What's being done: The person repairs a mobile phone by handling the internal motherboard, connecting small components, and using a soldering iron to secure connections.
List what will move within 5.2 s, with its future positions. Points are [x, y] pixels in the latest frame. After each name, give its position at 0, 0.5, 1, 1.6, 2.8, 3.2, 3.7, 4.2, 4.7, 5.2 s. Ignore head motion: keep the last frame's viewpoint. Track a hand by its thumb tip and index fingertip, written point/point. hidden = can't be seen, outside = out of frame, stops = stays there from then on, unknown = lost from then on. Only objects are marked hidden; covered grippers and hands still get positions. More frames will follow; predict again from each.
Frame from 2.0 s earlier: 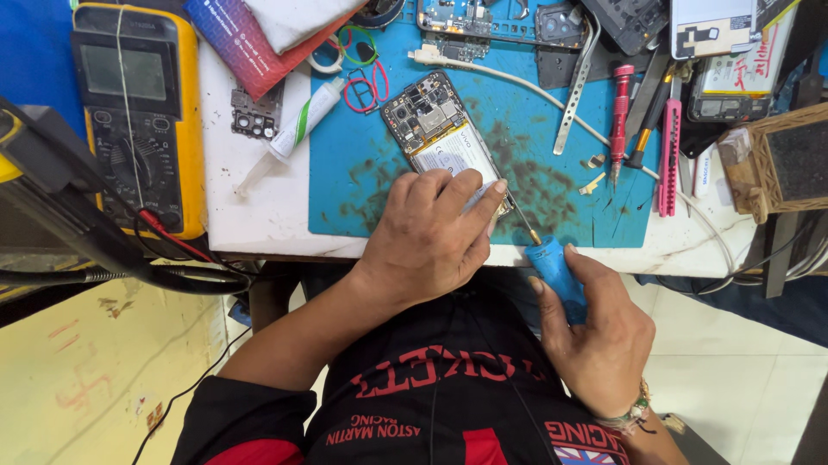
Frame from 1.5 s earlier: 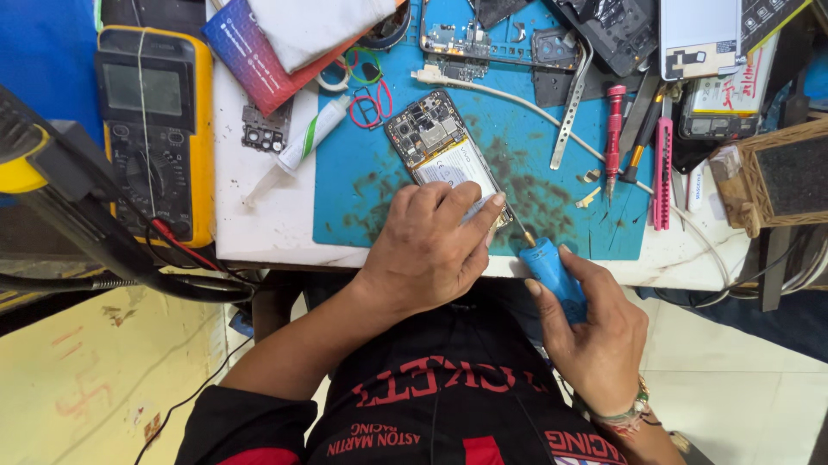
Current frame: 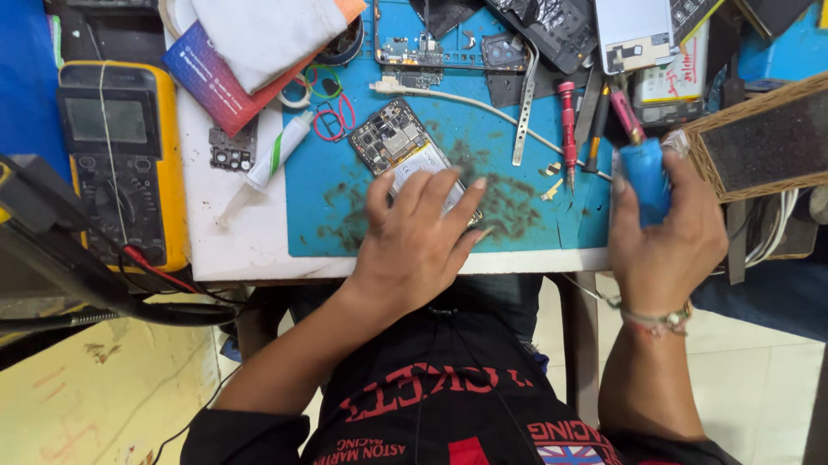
opened smartphone with exposed battery and motherboard: [418, 174] [390, 187] [395, 188] [394, 188] [393, 188] [395, 190] [394, 189] [396, 182] stops
pink utility knife: [627, 120] [604, 112] hidden hidden [477, 201] [477, 206] [417, 173] [439, 169] [426, 168] [425, 162]
left hand: [477, 233]/[475, 185] [435, 261]/[435, 233] [439, 261]/[405, 203] [441, 263]/[406, 203] [438, 260]/[407, 204] [438, 262]/[407, 206] [438, 261]/[407, 206] [418, 256]/[407, 203] stops
right hand: [626, 184]/[666, 161] [620, 117]/[627, 110] [659, 113]/[657, 84] [460, 199]/[441, 189] [459, 222]/[435, 209] [454, 234]/[435, 219] [533, 143]/[541, 128] [485, 172]/[475, 155] [459, 187]/[450, 173] [457, 186]/[449, 173]

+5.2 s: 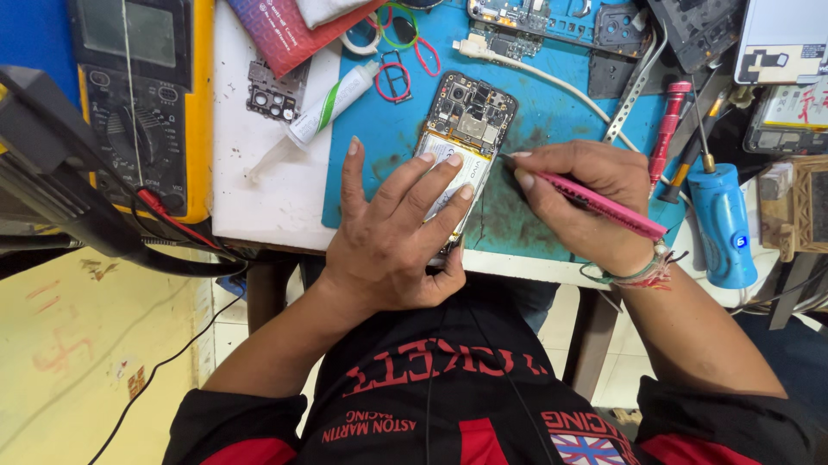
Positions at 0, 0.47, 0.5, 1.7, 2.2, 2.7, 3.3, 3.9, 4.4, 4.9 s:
opened smartphone with exposed battery and motherboard: [454, 160] [457, 160] [456, 160] [459, 159] [444, 171] [431, 161] stops
pink utility knife: [590, 200] [593, 205] [593, 202] [632, 158] [653, 167] [636, 178] [613, 168] [620, 170] [622, 170] [627, 173]
left hand: [456, 249]/[466, 192] [456, 249]/[467, 191] [456, 249]/[467, 191] [472, 243]/[459, 181] [423, 225]/[430, 129] [528, 218]/[512, 152] [456, 210]/[409, 112] [447, 208]/[403, 111] stops
right hand: [524, 180]/[519, 165] [527, 184]/[521, 167] [527, 181]/[521, 164] [564, 128]/[569, 114] [587, 128]/[597, 115] [559, 146]/[565, 135] [542, 139]/[545, 127] [544, 145]/[547, 133] stops

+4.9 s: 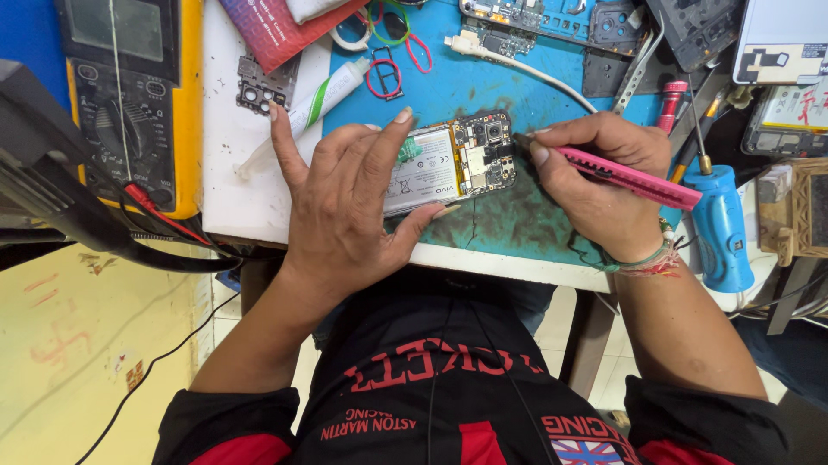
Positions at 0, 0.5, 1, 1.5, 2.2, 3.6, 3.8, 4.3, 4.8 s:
opened smartphone with exposed battery and motherboard: [427, 165] [432, 167] [435, 150] [422, 155] [431, 141] stops
pink utility knife: [621, 174] [697, 171] [523, 253] [588, 174] hidden hidden hidden hidden hidden
left hand: [443, 207]/[400, 111] [445, 216]/[412, 127] [409, 191]/[388, 118] [486, 216]/[406, 109] [482, 247]/[446, 137] [480, 237]/[445, 140] stops
right hand: [541, 148]/[544, 139] [621, 133]/[622, 113] [481, 235]/[500, 189] [569, 202]/[576, 158] [505, 112]/[496, 92] [498, 115]/[492, 96] [499, 112]/[494, 94] [501, 113]/[497, 99] [504, 101]/[503, 91]

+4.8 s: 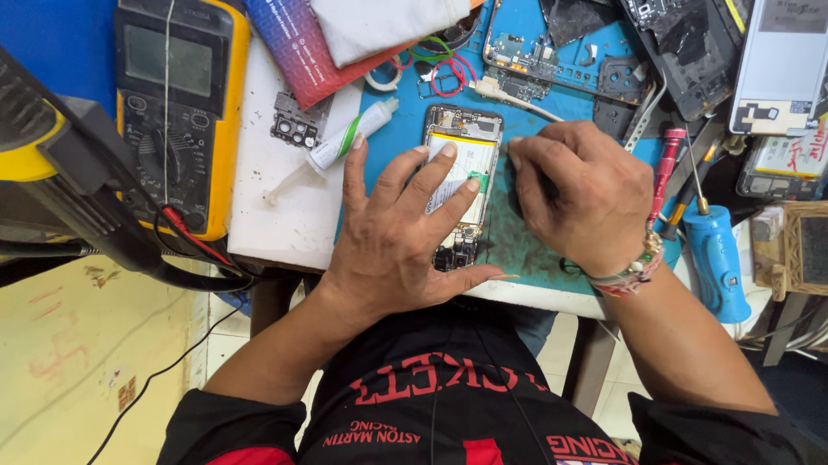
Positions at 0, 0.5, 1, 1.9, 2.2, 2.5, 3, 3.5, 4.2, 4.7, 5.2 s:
right hand: [522, 153]/[521, 144] [522, 151]/[520, 137] [520, 161]/[518, 151] [517, 177]/[512, 167] [516, 182]/[510, 173] [518, 173]/[512, 163] [514, 181]/[507, 174] [514, 186]/[505, 178] [514, 196]/[507, 185] stops

